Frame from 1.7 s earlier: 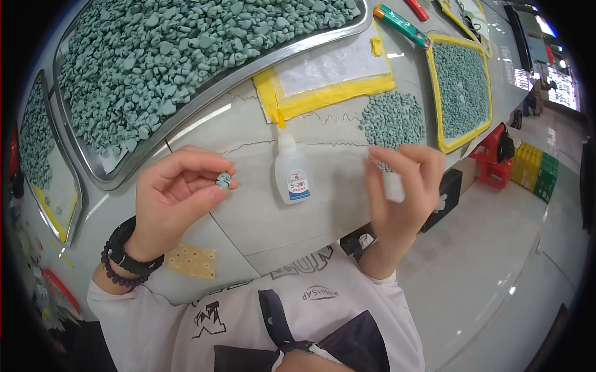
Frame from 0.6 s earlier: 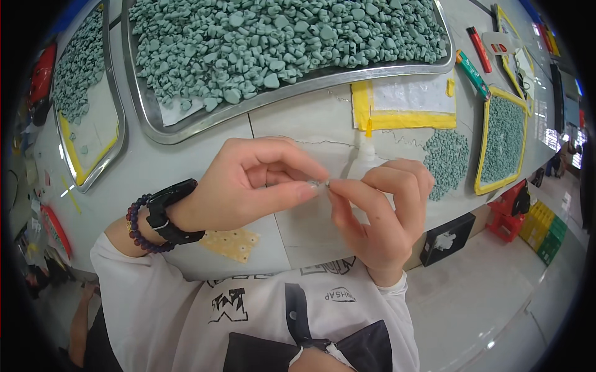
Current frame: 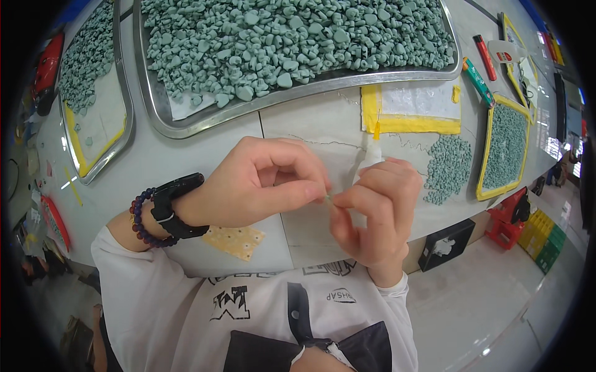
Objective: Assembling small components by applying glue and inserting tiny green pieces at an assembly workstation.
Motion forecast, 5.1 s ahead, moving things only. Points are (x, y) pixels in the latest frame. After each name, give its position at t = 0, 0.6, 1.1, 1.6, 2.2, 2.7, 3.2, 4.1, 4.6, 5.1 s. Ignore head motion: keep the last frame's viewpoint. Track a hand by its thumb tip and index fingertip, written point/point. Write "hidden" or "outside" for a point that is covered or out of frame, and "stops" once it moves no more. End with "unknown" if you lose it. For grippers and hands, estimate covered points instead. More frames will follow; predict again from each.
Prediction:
glue bottle with yellow nozzle: (372, 158) (372, 158) (372, 158) (372, 158) (372, 158) (372, 158) (372, 158) (424, 263) (356, 235) (388, 250)
small green component: (327, 197) (326, 189) (324, 190) (325, 188) (322, 194) (319, 186) hidden hidden hidden hidden
small green component: hidden hidden hidden hidden hidden hidden hidden (296, 216) (324, 188) (323, 174)
left hand: (310, 197)/(323, 192) (310, 201)/(323, 178) (308, 195)/(324, 182) (308, 199)/(327, 179) (308, 200)/(327, 183) (302, 189)/(321, 182) (286, 202)/(310, 196) (260, 206)/(281, 206) (309, 194)/(325, 177) (311, 184)/(332, 163)
right hand: (334, 205)/(341, 196) (332, 198)/(340, 190) (336, 203)/(345, 192) (333, 203)/(342, 188) (334, 202)/(340, 194) (335, 200)/(338, 190) (341, 210)/(349, 202) (345, 267)/(414, 236) (317, 218)/(331, 214) (392, 307)/(363, 213)

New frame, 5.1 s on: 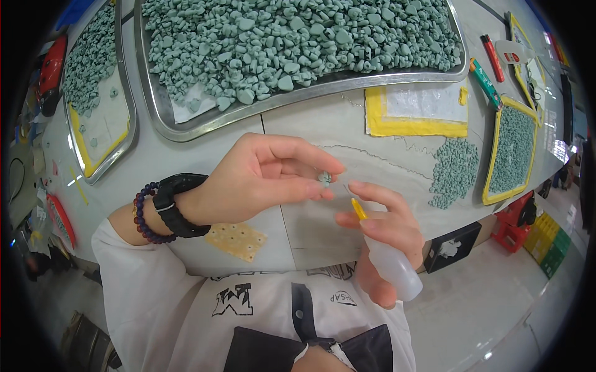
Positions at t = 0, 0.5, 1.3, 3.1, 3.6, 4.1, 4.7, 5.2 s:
glue bottle with yellow nozzle: (387, 259) (382, 256) (386, 257) (373, 183) stops
left hand: (312, 189)/(334, 167) (313, 192)/(333, 168) (314, 194)/(332, 171) (306, 185)/(322, 166) unknown
right hand: (390, 315)/(364, 219) (374, 287)/(348, 214) (376, 281)/(352, 214) (437, 179)/(444, 176) (434, 176)/(441, 174) (433, 176)/(438, 174) (406, 182)/(419, 173) (387, 176)/(396, 168)

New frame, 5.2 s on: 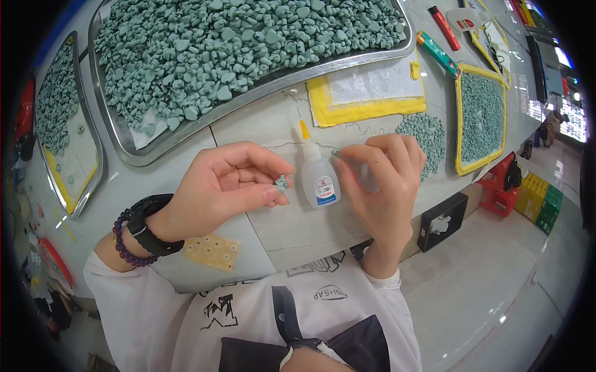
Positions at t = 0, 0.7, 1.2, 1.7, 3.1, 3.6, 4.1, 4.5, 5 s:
tiny green insert: (335, 153) (354, 150) (354, 150) (351, 154) (288, 195) hidden hidden hidden hidden
right hand: (348, 164)/(353, 154) (369, 165)/(375, 159) (366, 163)/(364, 152) (366, 163)/(363, 153) (307, 202)/(303, 195) (309, 198)/(302, 190) (300, 201)/(302, 189) (300, 194)/(299, 187) (299, 193)/(297, 184)

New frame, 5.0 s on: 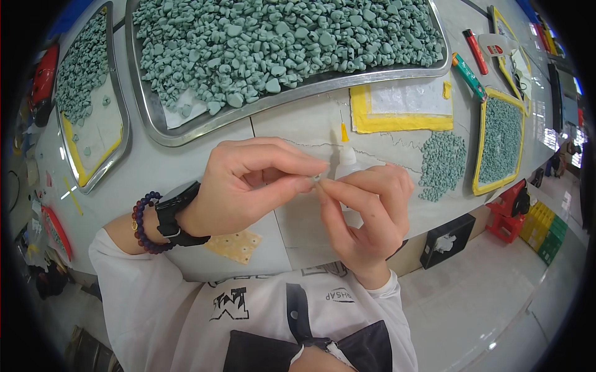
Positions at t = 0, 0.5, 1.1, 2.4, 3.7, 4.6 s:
left hand: (296, 185)/(317, 169) (295, 184)/(316, 168) (297, 187)/(316, 165) (298, 192)/(316, 172) (299, 193)/(319, 172) (303, 195)/(319, 184)

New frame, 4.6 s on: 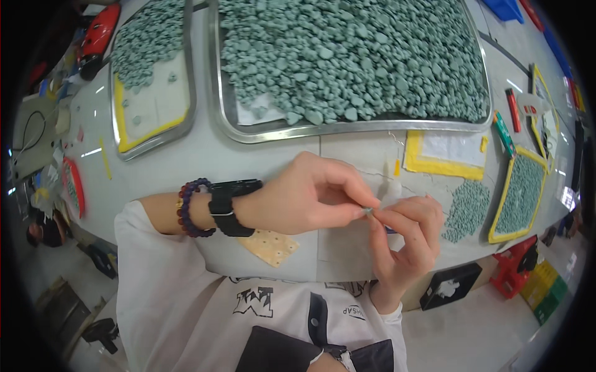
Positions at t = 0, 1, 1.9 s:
glue bottle with yellow nozzle: (393, 193) (438, 279) (407, 274)
small green component: hidden (274, 109) (356, 204)
left hand: (351, 213)/(368, 206) (261, 124)/(268, 112) (344, 206)/(361, 201)
right hand: (367, 223)/(376, 215) (386, 285)/(442, 247) (357, 297)/(391, 239)

